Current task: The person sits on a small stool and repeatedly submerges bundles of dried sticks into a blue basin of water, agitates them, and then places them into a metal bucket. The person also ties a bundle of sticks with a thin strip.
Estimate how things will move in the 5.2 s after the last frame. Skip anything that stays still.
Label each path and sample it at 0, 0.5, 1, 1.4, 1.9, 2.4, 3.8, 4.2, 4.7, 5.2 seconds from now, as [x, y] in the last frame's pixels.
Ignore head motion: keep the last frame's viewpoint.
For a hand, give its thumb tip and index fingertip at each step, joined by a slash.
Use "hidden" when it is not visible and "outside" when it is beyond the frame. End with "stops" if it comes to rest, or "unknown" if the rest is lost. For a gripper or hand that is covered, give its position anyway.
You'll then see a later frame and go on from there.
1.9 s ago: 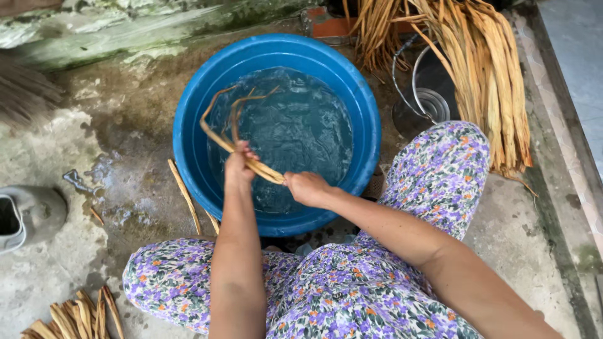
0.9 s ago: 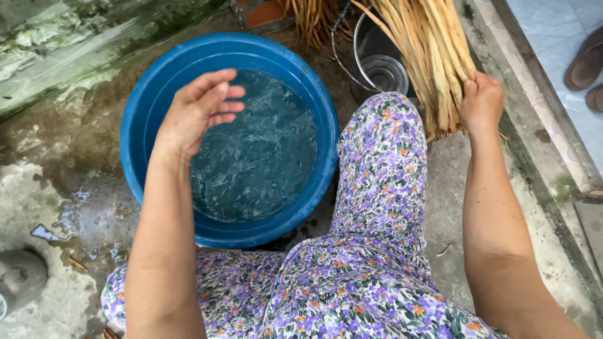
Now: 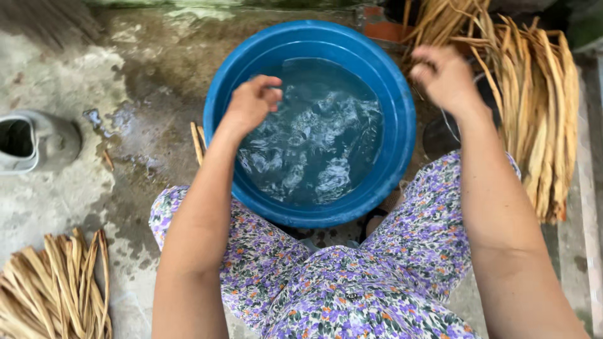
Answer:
small bundle of dried stalks: [199, 146] [199, 146] [199, 146] [199, 146] [199, 146] [199, 146] [199, 146] [199, 146] [189, 178] [191, 180]
left hand: [279, 93]/[279, 82] [279, 118]/[274, 97] [283, 124]/[281, 103] [284, 125]/[283, 102] [282, 124]/[281, 102] [283, 123]/[282, 102] [139, 142]/[134, 140] [215, 193]/[190, 200] [246, 191]/[228, 198] [234, 190]/[228, 200]
right hand: [419, 73]/[422, 54] [382, 97]/[377, 79] [387, 99]/[382, 79] [389, 99]/[382, 80] [388, 97]/[383, 78] [390, 98]/[383, 79] [411, 98]/[403, 81] [444, 96]/[437, 82] [431, 107]/[426, 93] [415, 111]/[410, 97]

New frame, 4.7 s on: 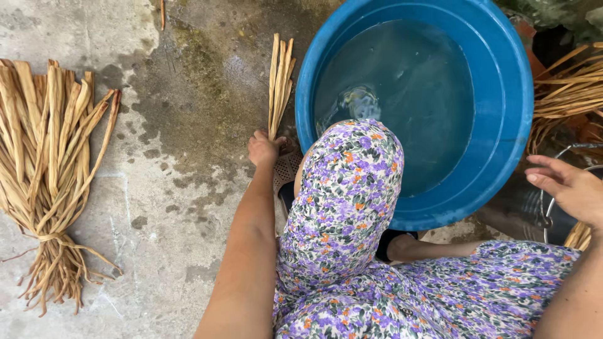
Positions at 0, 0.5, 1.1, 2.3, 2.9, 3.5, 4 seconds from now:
small bundle of dried stalks: [276, 108] [277, 111] [284, 111] [455, 140] [439, 125] [430, 120] [431, 118]
left hand: [287, 139]/[264, 135] [276, 132]/[262, 137] [272, 131]/[261, 134] [403, 96]/[433, 76] [367, 152]/[359, 143] [355, 151]/[351, 151] [352, 159]/[349, 162]
right hand: [532, 177]/[533, 159] [522, 173]/[521, 155] [511, 179]/[512, 161] [461, 163]/[464, 144] [373, 143]/[384, 129] [365, 160]/[365, 156] [378, 163]/[381, 162]

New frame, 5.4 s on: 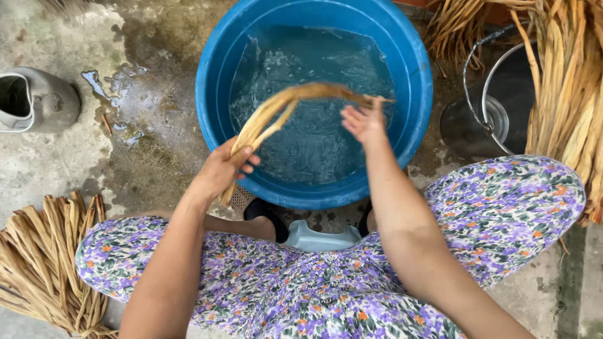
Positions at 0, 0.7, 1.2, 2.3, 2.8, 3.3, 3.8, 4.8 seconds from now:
small bundle of dried stalks: [287, 96] [318, 132] [331, 120] [276, 79] [260, 87] [288, 94] [301, 96] [304, 92]
left hand: [256, 150]/[262, 151] [293, 164]/[295, 170] [324, 169]/[322, 174] [263, 130]/[276, 137] [283, 114]/[288, 105] [309, 152]/[311, 164] [277, 145]/[282, 147] [298, 146]/[297, 159]
right hand: [377, 88]/[352, 97] [383, 94]/[371, 99] [322, 99]/[318, 102] [374, 87]/[352, 95] [308, 108]/[287, 107] [289, 117]/[287, 116] [369, 87]/[337, 97] [285, 112]/[281, 111]

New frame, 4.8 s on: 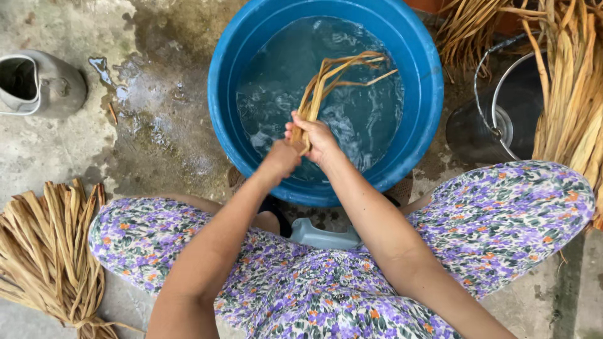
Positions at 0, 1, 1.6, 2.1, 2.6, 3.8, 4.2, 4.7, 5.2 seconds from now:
small bundle of dried stalks: [317, 89] [359, 145] [323, 112] [304, 74] [326, 92] [310, 93] [353, 144] [320, 102] [304, 92]
left hand: [308, 143]/[305, 156] [324, 185]/[321, 195] [321, 167]/[317, 181] [278, 129]/[275, 131] [298, 143]/[287, 148] [307, 145]/[307, 157] [311, 175]/[309, 183] [321, 162]/[318, 178] [311, 159]/[307, 168]
right hand: [297, 108]/[292, 107] [371, 109]/[365, 109] [314, 112]/[310, 118] [348, 127]/[353, 126] [363, 131]/[367, 131] [292, 115]/[285, 115] [407, 94]/[391, 97] [318, 106]/[311, 111] [292, 117]/[291, 115]

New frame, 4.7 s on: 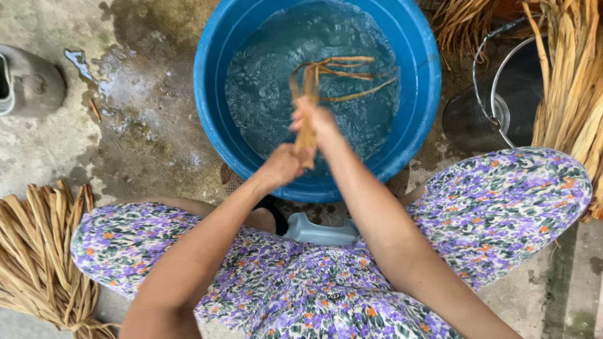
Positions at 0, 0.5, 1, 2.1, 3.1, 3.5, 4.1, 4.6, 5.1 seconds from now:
small bundle of dried stalks: [309, 89] [292, 80] [309, 87] [341, 107] [339, 117] [317, 92] [329, 74] [313, 68] [294, 60]
left hand: [312, 150]/[309, 167] [302, 148]/[298, 157] [267, 130]/[260, 123] [333, 162]/[328, 173] [299, 141]/[293, 141] [282, 151]/[275, 147] [340, 135]/[337, 130] [312, 52]/[326, 42] [266, 39]/[272, 39]
right hand: [306, 94]/[300, 99] [281, 106]/[279, 104] [354, 105]/[357, 108] [322, 105]/[319, 105] [383, 84]/[369, 92] [298, 134]/[306, 129] [324, 102]/[320, 108] [337, 100]/[341, 100] [394, 46]/[375, 38]

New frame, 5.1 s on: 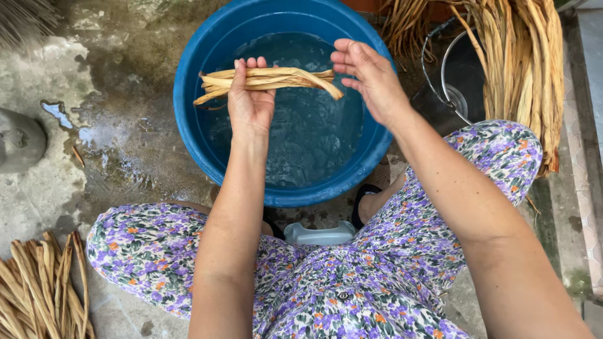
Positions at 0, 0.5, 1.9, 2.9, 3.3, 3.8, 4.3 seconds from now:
small bundle of dried stalks: [266, 79] [282, 83] [596, 100] hidden hidden hidden hidden
left hand: [238, 64]/[244, 64] [267, 64]/[271, 65] [481, 27]/[482, 16] [193, 132]/[175, 132] [217, 172]/[175, 153] [214, 176]/[192, 161] [180, 144]/[158, 127]
right hand: [351, 52]/[334, 49] [330, 61]/[327, 72] [586, 120]/[580, 118] [549, 105]/[582, 88] [398, 119]/[415, 93] [399, 129]/[408, 137] [374, 145]/[379, 160]

